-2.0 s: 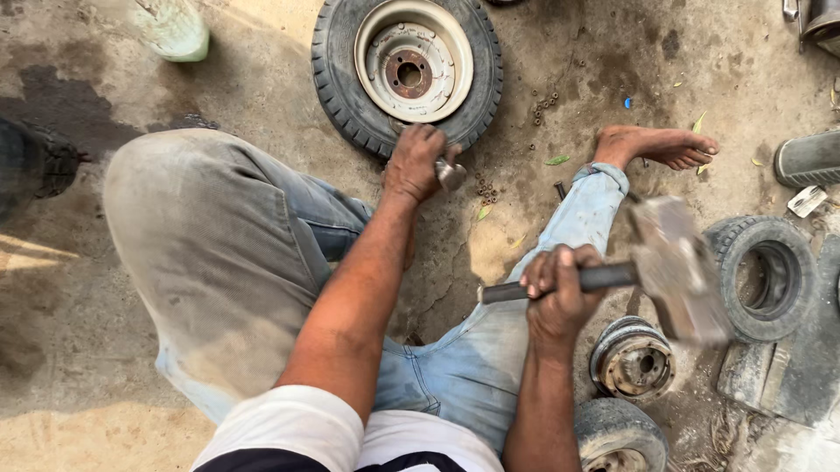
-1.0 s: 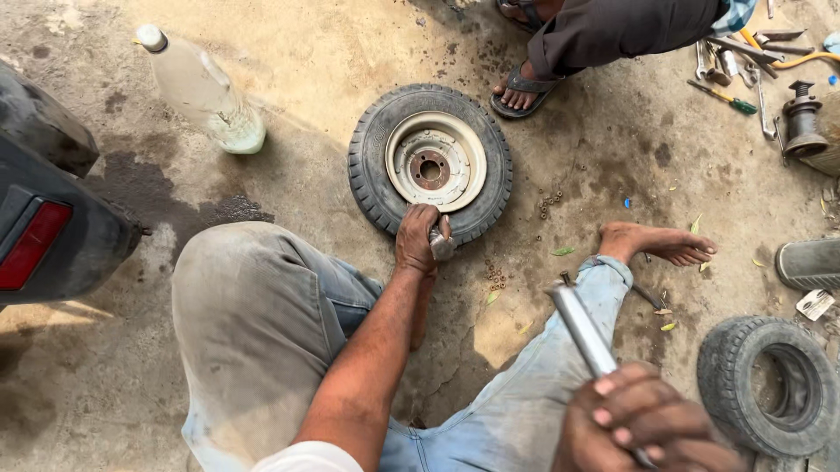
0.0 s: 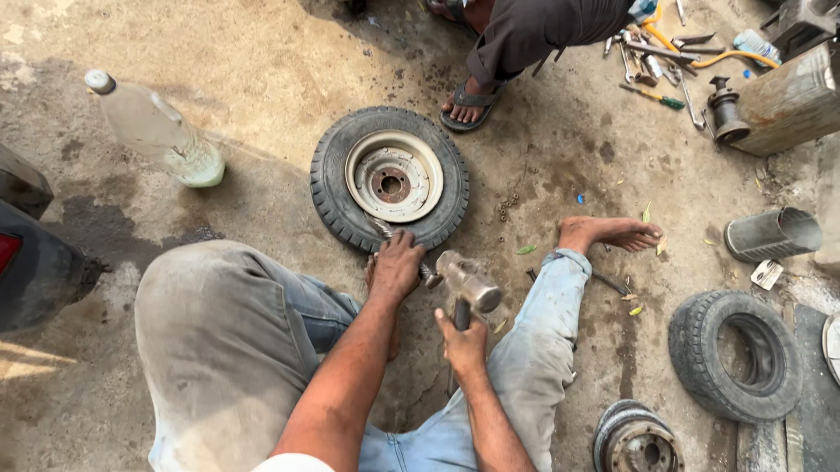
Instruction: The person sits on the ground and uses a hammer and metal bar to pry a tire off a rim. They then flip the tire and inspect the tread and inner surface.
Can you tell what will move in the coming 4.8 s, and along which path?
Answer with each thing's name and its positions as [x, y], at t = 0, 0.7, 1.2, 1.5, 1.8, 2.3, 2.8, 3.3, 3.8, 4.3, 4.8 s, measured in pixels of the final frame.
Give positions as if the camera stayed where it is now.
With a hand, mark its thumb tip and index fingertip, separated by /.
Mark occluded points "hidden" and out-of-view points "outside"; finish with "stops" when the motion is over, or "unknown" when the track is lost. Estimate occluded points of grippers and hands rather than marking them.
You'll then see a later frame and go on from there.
small worn black tire: [390, 180] [390, 180] [390, 180] [390, 180] [390, 180] [405, 166] [414, 189] stops
cream rim half with rusty hub: [394, 177] [394, 177] [394, 177] [394, 177] [394, 177] [408, 164] [418, 187] stops
steel-handled sledgehammer: [466, 291] [596, 379] [582, 329] [462, 282] [480, 270] [479, 274] [497, 280] [478, 285] [585, 378] [623, 402] [516, 309]
ribbed steel chisel bar: [407, 256] [439, 240] [433, 236] [423, 224] [434, 249] [433, 249] [460, 265] [443, 270] [450, 256] [447, 260] [437, 263]
left hand: [416, 258]/[422, 247] [462, 244]/[448, 242] [454, 247]/[446, 240] [437, 229]/[427, 225] [433, 258]/[437, 235] [406, 257]/[393, 206] [462, 271]/[465, 253] [449, 276]/[447, 259] [464, 250]/[450, 252] [460, 253]/[449, 252] [454, 263]/[444, 260]
right hand: [439, 313]/[448, 326] [540, 313]/[535, 325] [518, 299]/[517, 318] [442, 298]/[447, 310] [468, 270]/[454, 276] [462, 272]/[453, 284] [475, 278]/[467, 284] [474, 287]/[460, 296] [517, 316]/[514, 317] [561, 335]/[557, 348] [473, 314]/[482, 329]

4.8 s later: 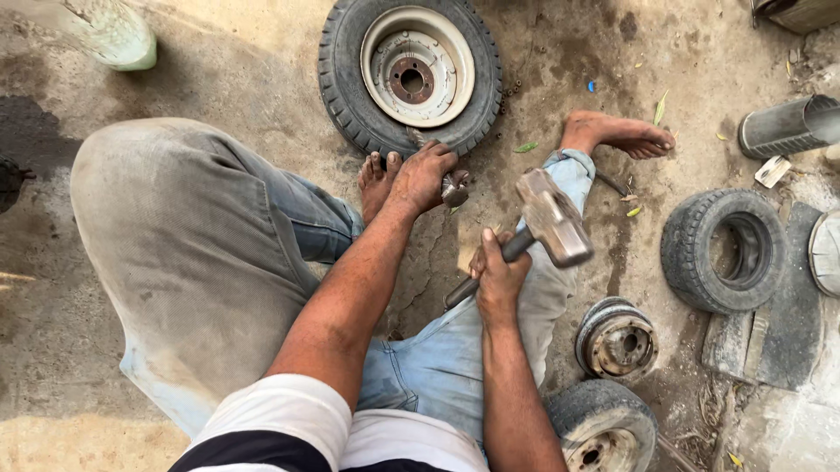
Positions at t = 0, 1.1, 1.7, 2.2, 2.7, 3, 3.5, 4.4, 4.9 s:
small worn black tire: [409, 71] [409, 71] [409, 71] [409, 71] [409, 71] [409, 71] [409, 71] [409, 71] [402, 92]
cream rim half with rusty hub: [416, 69] [416, 69] [416, 69] [416, 69] [416, 69] [416, 69] [416, 69] [416, 69] [416, 91]
steel-handled sledgehammer: [535, 232] [451, 212] [596, 246] [535, 214] [512, 214] [501, 202] [597, 258] [549, 255] [446, 245]
ribbed steel chisel bar: [444, 173] [410, 162] [471, 159] [464, 150] [452, 154] [453, 154] [499, 219] hidden hidden
left hand: [464, 173]/[451, 169] [421, 156]/[422, 147] [492, 168]/[485, 156] [478, 158]/[472, 145] [466, 159]/[458, 149] [473, 165]/[467, 155] [497, 226]/[493, 206] [398, 222]/[393, 210] [417, 197]/[445, 148]
right hand: [485, 236]/[494, 252] [434, 230]/[449, 239] [540, 243]/[539, 266] [494, 228]/[496, 245] [471, 228]/[484, 241] [466, 228]/[473, 241] [523, 239]/[518, 256] [490, 239]/[492, 240] [422, 269]/[426, 272]

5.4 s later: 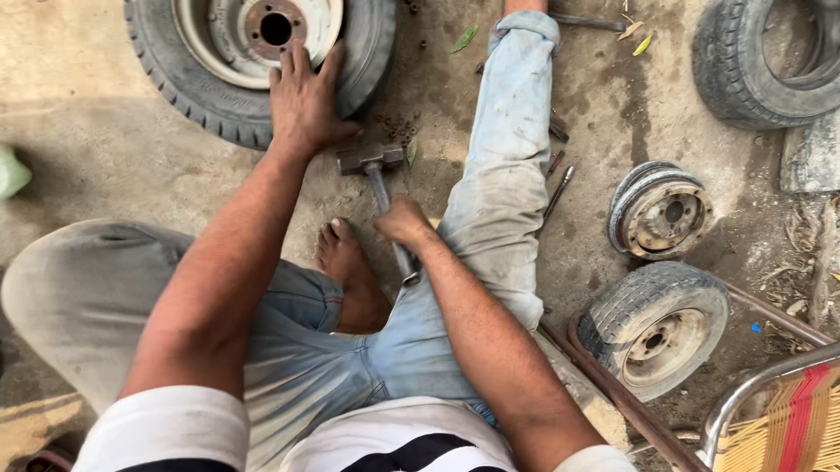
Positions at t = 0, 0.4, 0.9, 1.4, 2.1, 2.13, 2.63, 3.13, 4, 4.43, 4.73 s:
small worn black tire: [260, 33] [278, 100] [275, 99] [245, 88] [273, 85] [273, 86] [332, 71] [417, 75] [416, 91] [373, 88] [242, 84]
cream rim half with rusty hub: [260, 24] [311, 118] [263, 128] [187, 113] outside outside outside outside [106, 240] [184, 226] [184, 226]
steel-handled sledgehammer: [381, 190] [425, 185] [365, 159] [350, 149] [408, 194] [411, 198] [389, 209] stops
left hand: [359, 130]/[338, 38] [182, 64]/[197, 15] [100, 48]/[184, 46] [39, 47]/[130, 33] [64, 41]/[142, 39] [60, 43]/[141, 39] [204, 72]/[176, 37] [104, 126]/[74, 95] [85, 274]/[95, 269] outside outside
right hand: [380, 222]/[387, 221] [416, 185]/[413, 191] [348, 203]/[362, 190] [345, 216]/[358, 196] [382, 210]/[389, 215] [384, 215]/[392, 219] [415, 133]/[415, 138] [451, 115]/[449, 95] [424, 135]/[429, 119] [305, 111]/[351, 89] [230, 205]/[255, 149]

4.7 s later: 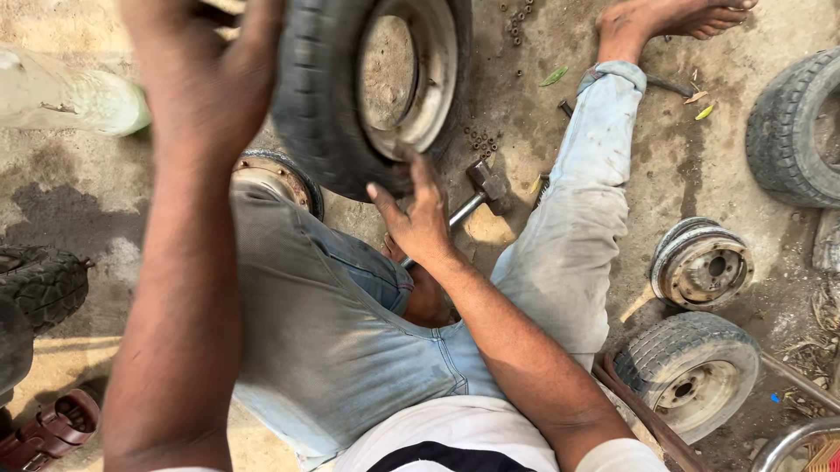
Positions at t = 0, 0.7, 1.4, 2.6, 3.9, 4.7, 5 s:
small worn black tire: [371, 81] [329, 57] [350, 68] [331, 84] [352, 84] [361, 83] [366, 87]
smooth flat-tipped tire lever: hidden hidden hidden [689, 223] [447, 175] [468, 157] [462, 167]
left hand: outside [381, 123]/[345, 94] [396, 104]/[364, 97] [367, 98]/[334, 109] [412, 146]/[378, 138] [427, 145]/[398, 126] [430, 157]/[394, 144]
right hand: [368, 185]/[398, 139] [684, 193]/[681, 189] [601, 223]/[601, 227] [658, 231]/[693, 222] [452, 200]/[459, 199] [485, 192]/[500, 179] [475, 201]/[474, 174]

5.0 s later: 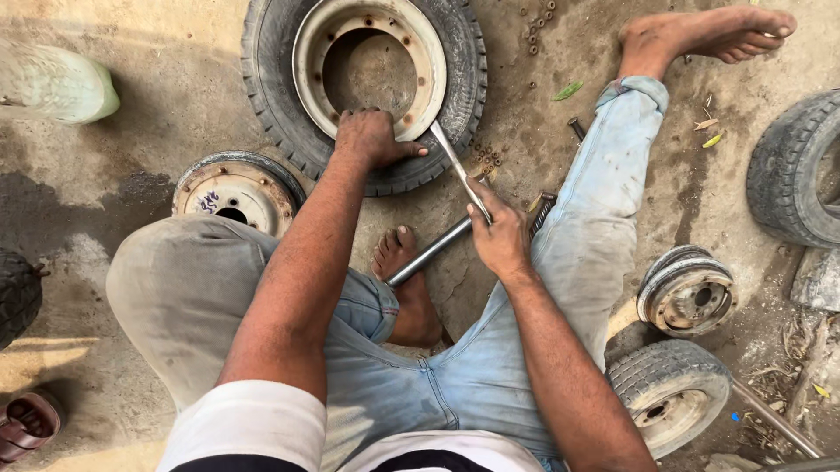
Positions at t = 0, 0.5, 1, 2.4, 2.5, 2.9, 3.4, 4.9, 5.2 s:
small worn black tire: [364, 76] [356, 83] [361, 78] [363, 67] [359, 66] [367, 68] [369, 66] [384, 63] [386, 59]
smooth flat-tipped tire lever: [461, 173] [446, 139] [447, 186] [454, 174] [444, 162] [448, 175] [440, 176] [446, 154] [458, 164]
left hand: [427, 158]/[389, 139] [426, 155]/[388, 133] [415, 172]/[377, 137] [425, 155]/[388, 129] [421, 157]/[385, 131] [424, 158]/[394, 132] [419, 148]/[386, 123] [428, 148]/[404, 118] [429, 139]/[402, 116]
right hand: [471, 209]/[473, 182] [469, 180]/[460, 164] [453, 216]/[454, 189] [464, 205]/[467, 178] [465, 200]/[464, 182] [461, 211]/[465, 180] [444, 208]/[450, 225] [450, 193]/[446, 166] [465, 192]/[468, 190]

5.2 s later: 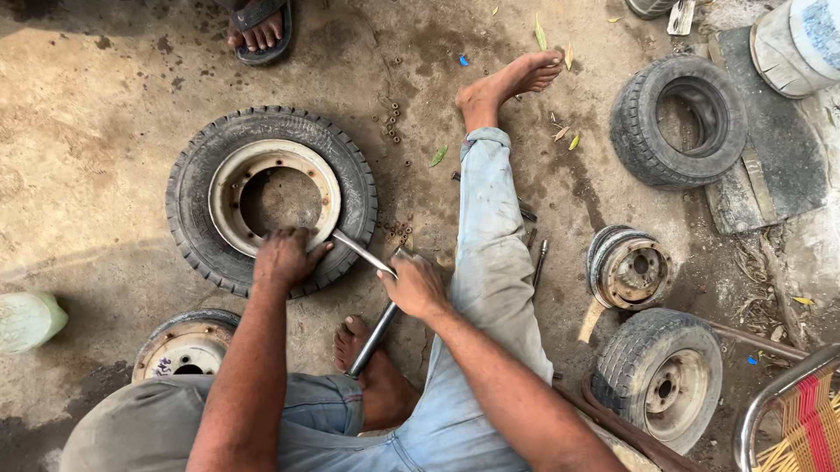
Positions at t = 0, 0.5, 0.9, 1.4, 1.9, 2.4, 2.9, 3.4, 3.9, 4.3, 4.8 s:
small worn black tire: [272, 201] [281, 201] [287, 205] [277, 206] [280, 209] [283, 206] [290, 208] [282, 208] [288, 203] [299, 207] [304, 212]
smooth flat-tipped tire lever: [366, 254] [374, 255] [391, 249] [354, 244] [352, 245] [376, 258] [375, 278] [359, 270] [368, 278] [383, 279] [379, 271]
left hand: [334, 245]/[307, 236] [335, 240]/[304, 237] [354, 248]/[327, 236] [351, 250]/[318, 236] [350, 251]/[319, 242] [337, 252]/[307, 246] [349, 263]/[323, 251] [341, 264]/[315, 252] [339, 254]/[308, 250] [363, 266]/[332, 247] [365, 269]/[338, 252]
right hand: [381, 276]/[386, 271] [385, 274]/[401, 277] [407, 278]/[406, 258] [386, 272]/[372, 258] [372, 265]/[370, 252] [391, 279]/[406, 279] [396, 300]/[390, 274] [378, 290]/[388, 286] [374, 302]/[392, 308] [403, 304]/[398, 277] [394, 294]/[400, 279]

